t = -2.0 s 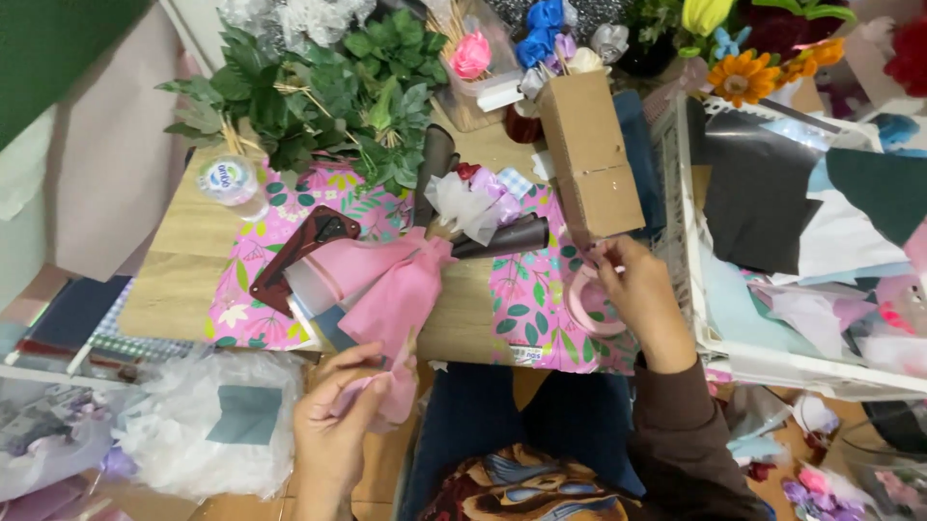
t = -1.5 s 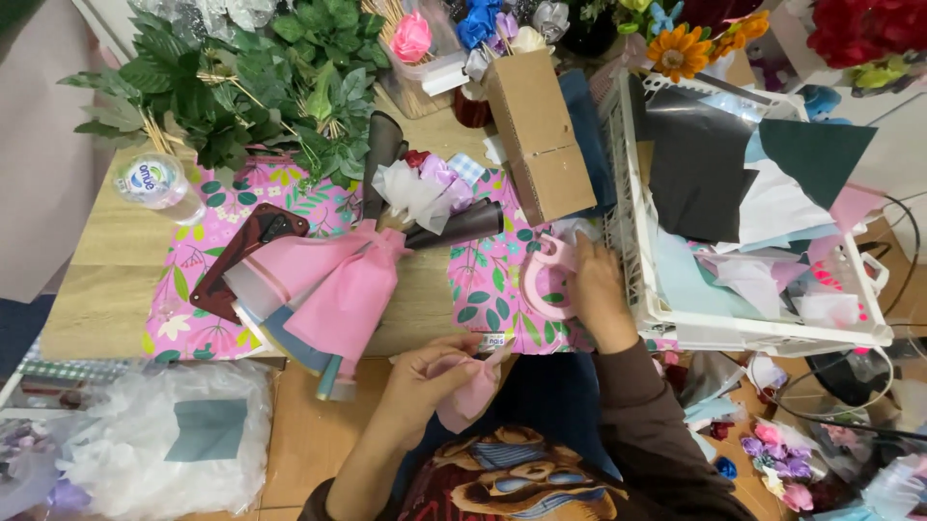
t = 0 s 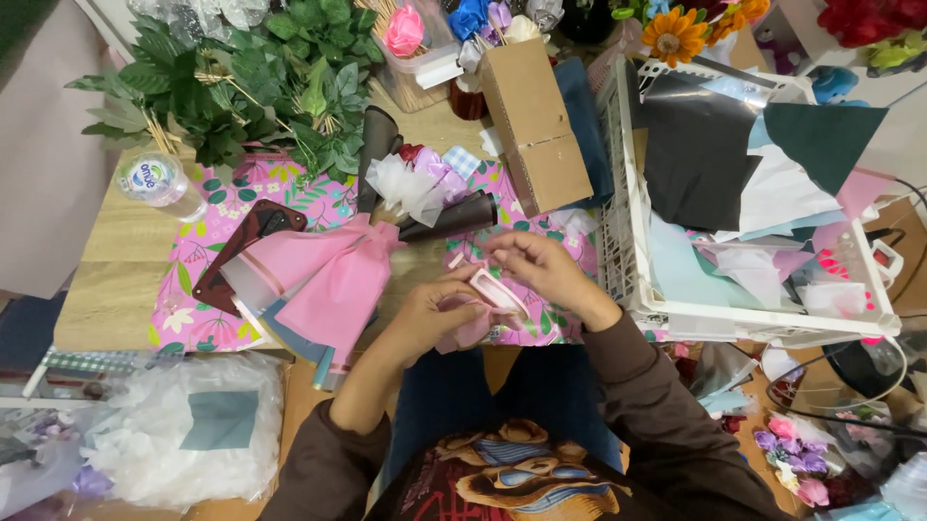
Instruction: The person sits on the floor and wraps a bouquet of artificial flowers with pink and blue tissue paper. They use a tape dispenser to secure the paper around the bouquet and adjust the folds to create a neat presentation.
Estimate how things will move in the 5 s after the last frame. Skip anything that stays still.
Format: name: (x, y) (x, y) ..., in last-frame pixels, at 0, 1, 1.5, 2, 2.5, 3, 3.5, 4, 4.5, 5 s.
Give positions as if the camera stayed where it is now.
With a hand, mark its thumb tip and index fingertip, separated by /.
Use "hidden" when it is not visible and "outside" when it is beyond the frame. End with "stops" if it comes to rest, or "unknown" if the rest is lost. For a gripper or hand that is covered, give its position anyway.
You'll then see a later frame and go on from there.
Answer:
pink tape dispenser: (498, 294) (493, 300) (498, 314) (505, 328) (506, 326) (509, 322) (515, 331) (509, 338) (503, 335) (501, 333)
small pink tissue paper piece: (466, 331) (466, 331) (475, 337) (480, 349) (482, 351) (484, 354) hidden hidden hidden hidden
left hand: (487, 308)/(488, 303) (485, 306)/(486, 298) (489, 322)/(493, 313) (498, 337)/(502, 327) (498, 339)/(502, 329) (501, 342)/(504, 333) (503, 342)/(510, 335) (495, 345)/(496, 341) (492, 342)/(492, 338) (488, 341)/(491, 335)
right hand: (496, 252)/(482, 242) (459, 263)/(459, 266) (465, 254)/(463, 258) (449, 218)/(448, 224) (454, 237)/(453, 239) (460, 245)/(457, 247) (461, 245)/(463, 248) (462, 230)/(459, 233) (458, 247)/(457, 251) (448, 253)/(446, 257)

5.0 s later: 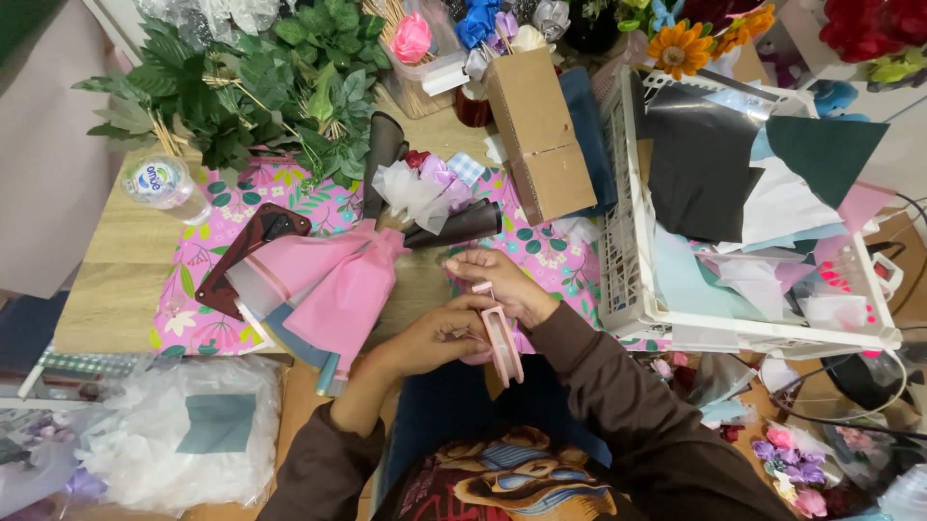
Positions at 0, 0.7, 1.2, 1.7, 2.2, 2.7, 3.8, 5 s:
pink tape dispenser: (501, 343) (517, 316) (550, 273) hidden hidden hidden hidden hidden
small pink tissue paper piece: hidden (494, 337) (497, 324) (368, 253) (378, 245) (378, 240) (375, 243) (383, 247)
left hand: (488, 351)/(491, 344) (506, 327)/(507, 321) (501, 306)/(503, 298) (384, 236)/(377, 224) (389, 228)/(385, 221) (392, 228)/(389, 220) (390, 224)/(388, 218) (394, 227)/(387, 205)
right hand: (448, 262)/(447, 265) (491, 206)/(487, 214) (541, 210)/(540, 215) (448, 224)/(448, 228) (380, 212)/(382, 215) (377, 200)/(375, 200) (392, 222)/(376, 201) (396, 229)/(378, 212)

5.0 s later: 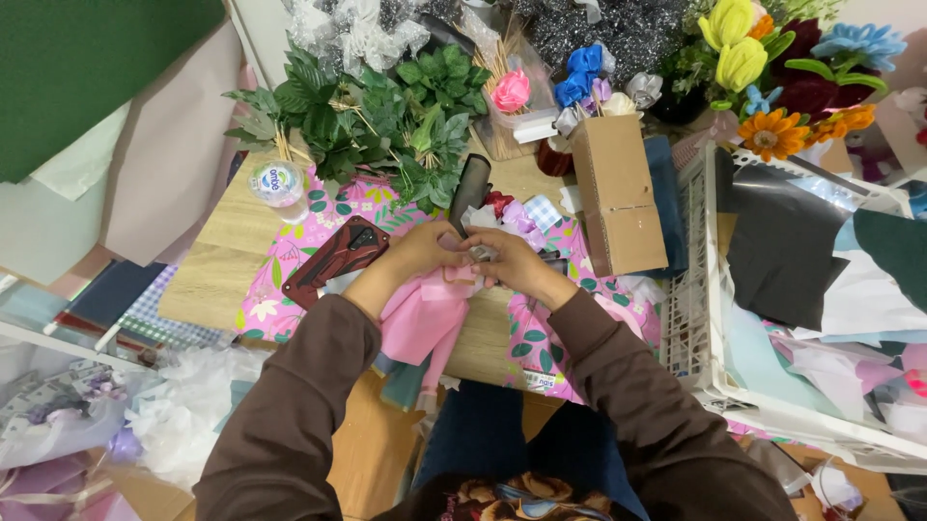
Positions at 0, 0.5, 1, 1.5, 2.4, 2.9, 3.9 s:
left hand: (469, 263)/(464, 241) (455, 252)/(451, 240) (452, 252)/(449, 238) (452, 272)/(459, 265) (451, 273)/(461, 269) (451, 272)/(460, 266) (449, 242)/(460, 241)

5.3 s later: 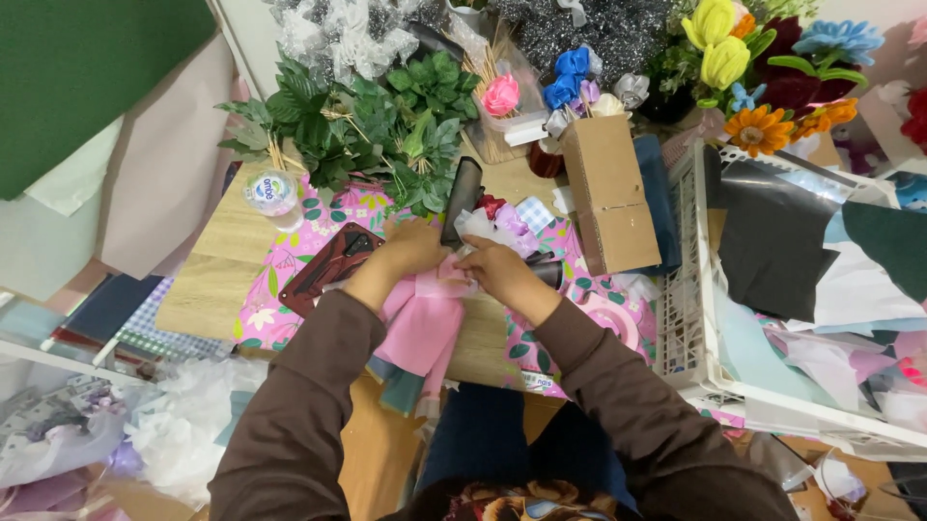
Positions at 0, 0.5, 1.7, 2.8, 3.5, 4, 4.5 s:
wrapped artificial flower bouquet: (445, 276) (443, 277) (443, 296) (451, 313) (450, 323) (439, 312) (460, 318)
small pink tissue paper piece: (445, 281) (442, 281) (451, 347) (460, 369) (462, 376) (451, 363) (466, 369)
left hand: (446, 248)/(432, 241) (453, 257)/(424, 250) (423, 297)/(417, 281) (459, 317)/(438, 289) (447, 323)/(419, 288) (444, 322)/(422, 301) (474, 319)/(451, 303)
right hand: (471, 274)/(456, 269) (470, 271)/(452, 269) (476, 299)/(465, 239) (484, 342)/(458, 295) (483, 320)/(473, 258) (482, 305)/(465, 210) (490, 315)/(556, 227)

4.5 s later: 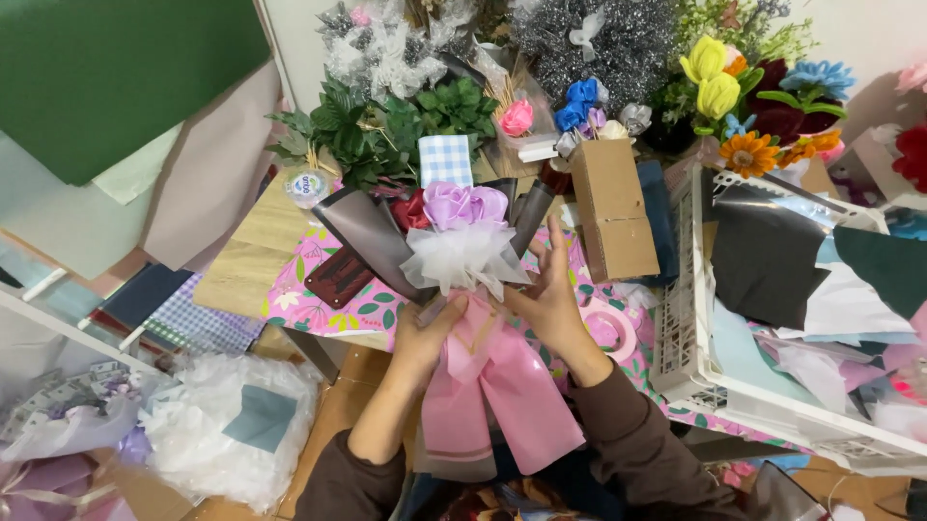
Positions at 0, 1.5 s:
wrapped artificial flower bouquet: (469, 292) (506, 304)
small pink tissue paper piece: (472, 339) (491, 331)
left hand: (482, 291)/(462, 283) (507, 298)/(497, 286)
right hand: (497, 290)/(559, 215) (511, 305)/(519, 288)

